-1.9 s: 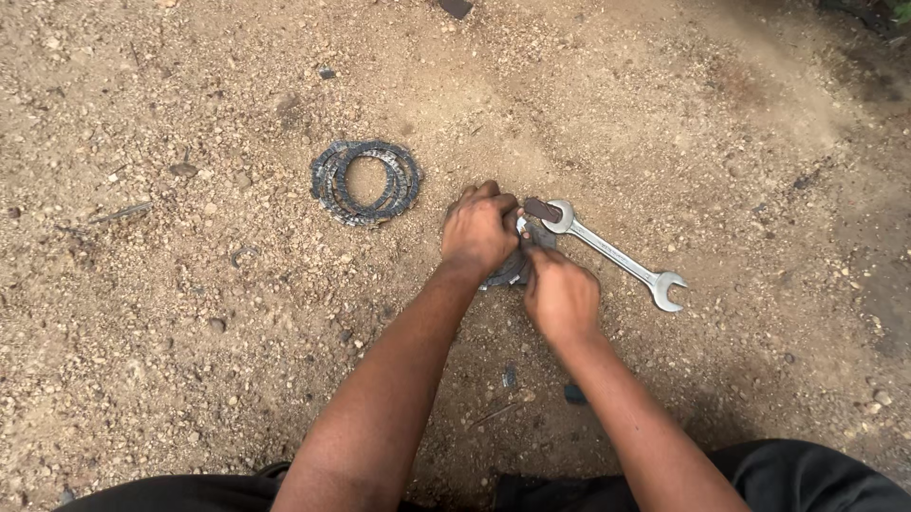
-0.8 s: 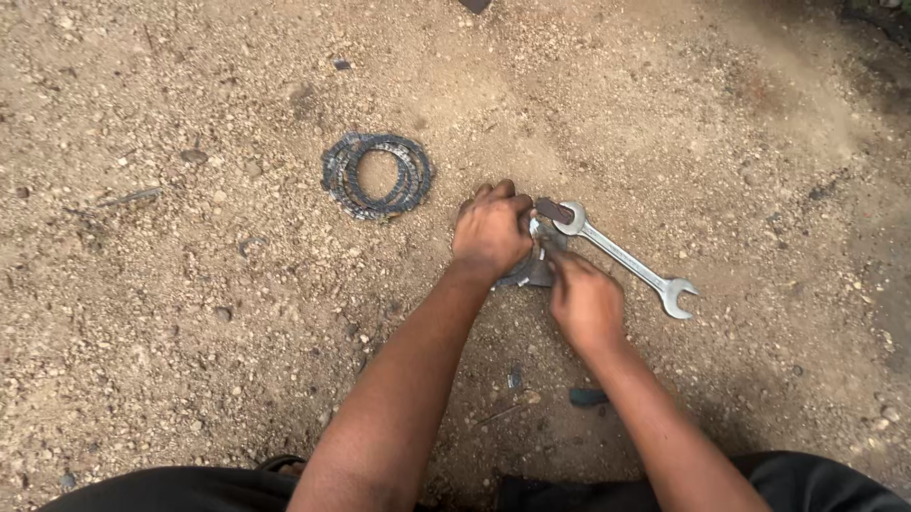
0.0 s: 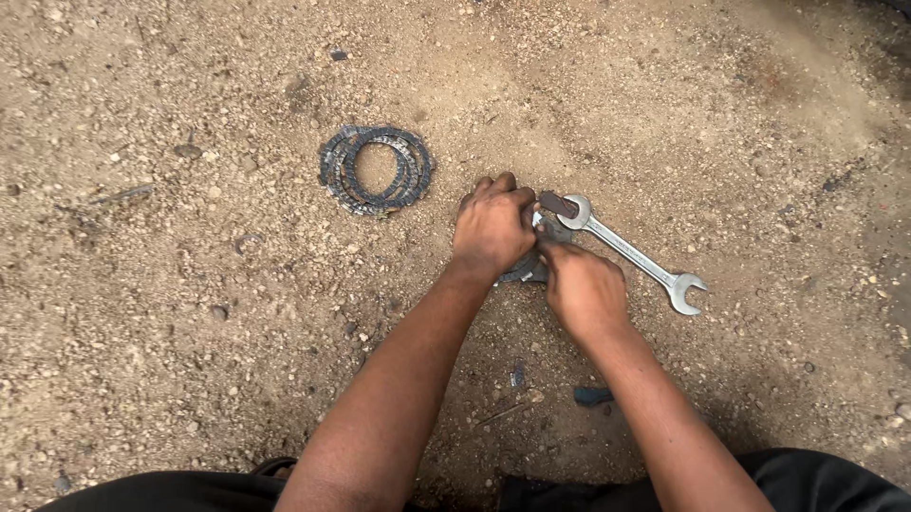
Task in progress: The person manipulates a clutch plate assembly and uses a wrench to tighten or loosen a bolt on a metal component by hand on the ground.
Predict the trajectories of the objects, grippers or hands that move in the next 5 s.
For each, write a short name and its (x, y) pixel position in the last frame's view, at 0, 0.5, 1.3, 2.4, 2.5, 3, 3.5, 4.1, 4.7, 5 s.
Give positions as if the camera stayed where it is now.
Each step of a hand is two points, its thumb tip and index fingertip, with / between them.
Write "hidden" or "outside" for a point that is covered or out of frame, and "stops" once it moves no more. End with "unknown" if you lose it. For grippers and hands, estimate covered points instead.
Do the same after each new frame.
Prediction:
thin dark metal scraper blade: (544, 249) (542, 240) (544, 241) (545, 249) (548, 248) (611, 237) (554, 262) (549, 244) (544, 247) (542, 246)
right hand: (553, 261)/(541, 247) (553, 260)/(542, 249) (557, 256)/(546, 230) (559, 269)/(541, 246) (562, 267)/(546, 243) (607, 253)/(609, 210) (562, 283)/(546, 249) (559, 258)/(549, 248) (552, 270)/(542, 252) (548, 269)/(539, 252)

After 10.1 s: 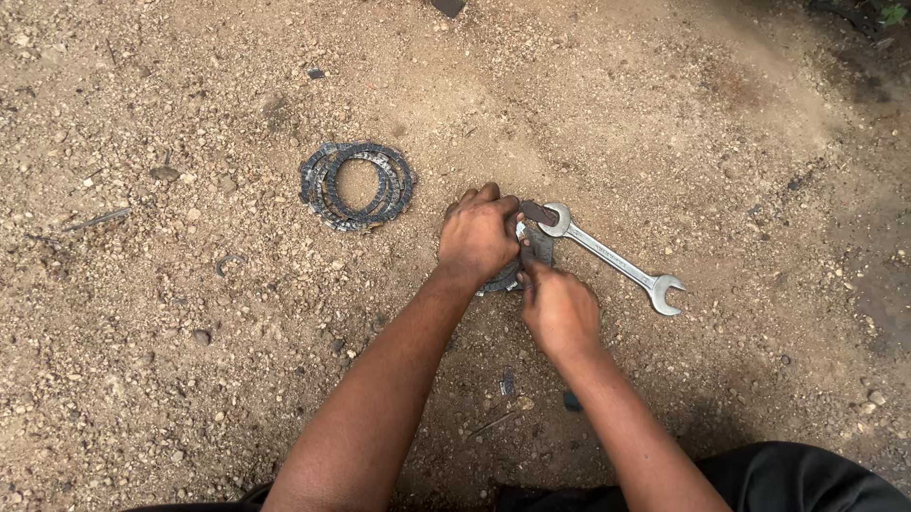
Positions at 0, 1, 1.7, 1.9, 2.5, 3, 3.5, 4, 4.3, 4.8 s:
right hand: (528, 281)/(524, 260) (534, 271)/(531, 256) (537, 272)/(531, 257) (535, 280)/(527, 259) (539, 265)/(527, 248) (537, 285)/(527, 265) (532, 279)/(525, 265) stops

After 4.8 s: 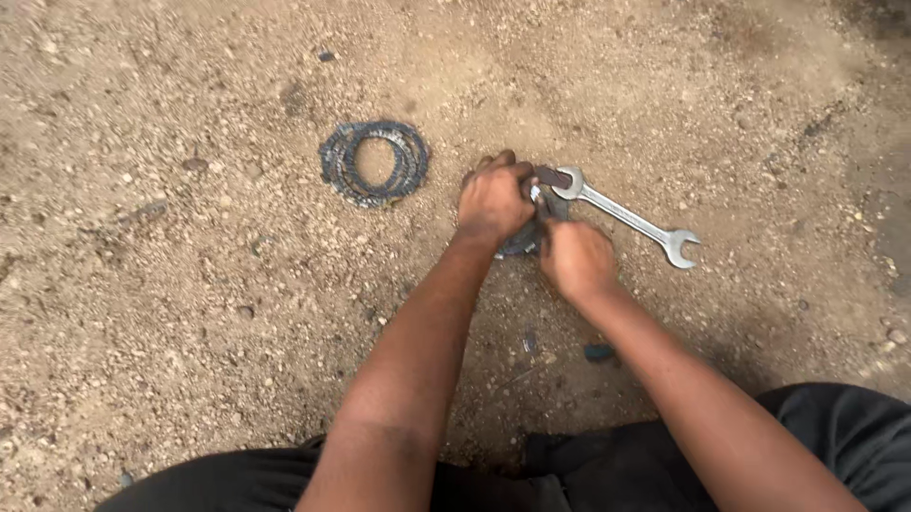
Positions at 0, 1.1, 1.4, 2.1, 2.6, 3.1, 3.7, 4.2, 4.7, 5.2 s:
single toothed clutch plate ring: (508, 220) (502, 225) (502, 218) (499, 213) (505, 202) (501, 197) (510, 205) (525, 211) (515, 209) (514, 201)
thin dark metal scraper blade: (542, 215) (542, 233) (539, 217) (620, 224) (622, 223) (627, 215) (621, 209) (612, 191) (657, 179) (589, 194)
left hand: (533, 190)/(531, 182) (523, 196)/(528, 180) (520, 192)/(524, 171) (520, 180)/(527, 169) (528, 169)/(523, 164) (515, 162)/(515, 155) (549, 175)/(528, 155) (561, 244)/(540, 133) (530, 235)/(500, 168) (532, 206)/(497, 135)
right hand: (549, 238)/(546, 229) (550, 253)/(537, 230) (545, 238)/(536, 222) (615, 249)/(604, 211) (615, 233)/(613, 200) (625, 222)/(623, 190) (616, 221)/(613, 189) (607, 207)/(612, 164) (675, 173)/(639, 162) (599, 208)/(599, 185)

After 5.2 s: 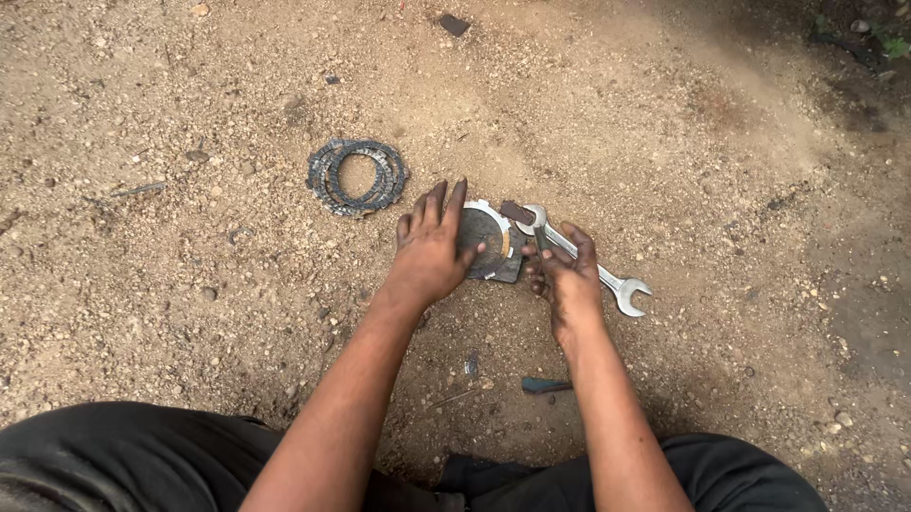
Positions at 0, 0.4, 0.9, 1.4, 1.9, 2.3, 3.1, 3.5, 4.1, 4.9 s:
thin dark metal scraper blade: (542, 243) (516, 257) (514, 254) (525, 254) (520, 252) (514, 260) (517, 260) (517, 246) (515, 250) (522, 245)
left hand: (485, 246)/(461, 180) (481, 248)/(484, 212) (478, 249)/(481, 212) (480, 246)/(484, 213) stops
right hand: (549, 257)/(553, 236) (508, 256)/(520, 255) (497, 248)/(519, 243) (503, 259)/(522, 260) (504, 253)/(528, 257) (503, 269)/(523, 277) (514, 255)/(525, 260) (500, 258)/(522, 260) (501, 250)/(525, 254) (510, 250)/(535, 260)

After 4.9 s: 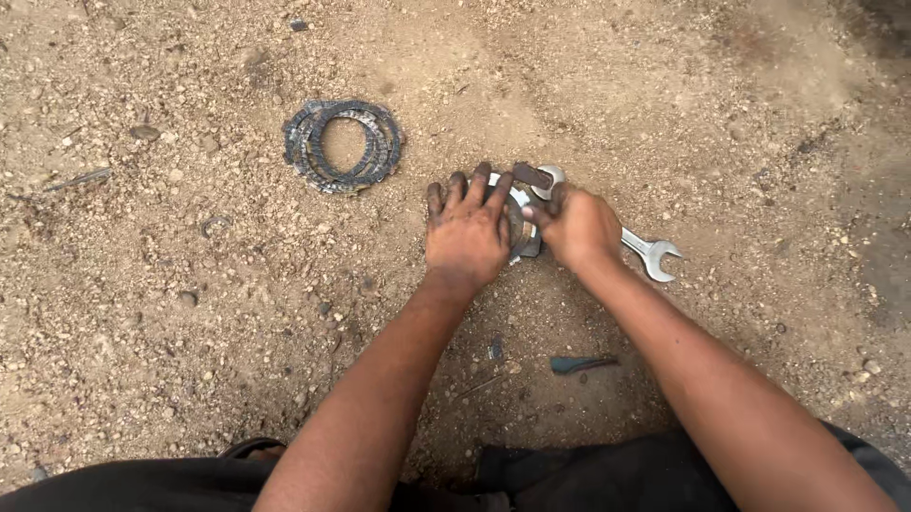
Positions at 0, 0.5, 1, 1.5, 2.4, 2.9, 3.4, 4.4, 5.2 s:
thin dark metal scraper blade: (539, 210) (536, 227) (532, 212) (537, 206) (535, 226) (533, 212) (533, 211) (520, 208) (521, 208)

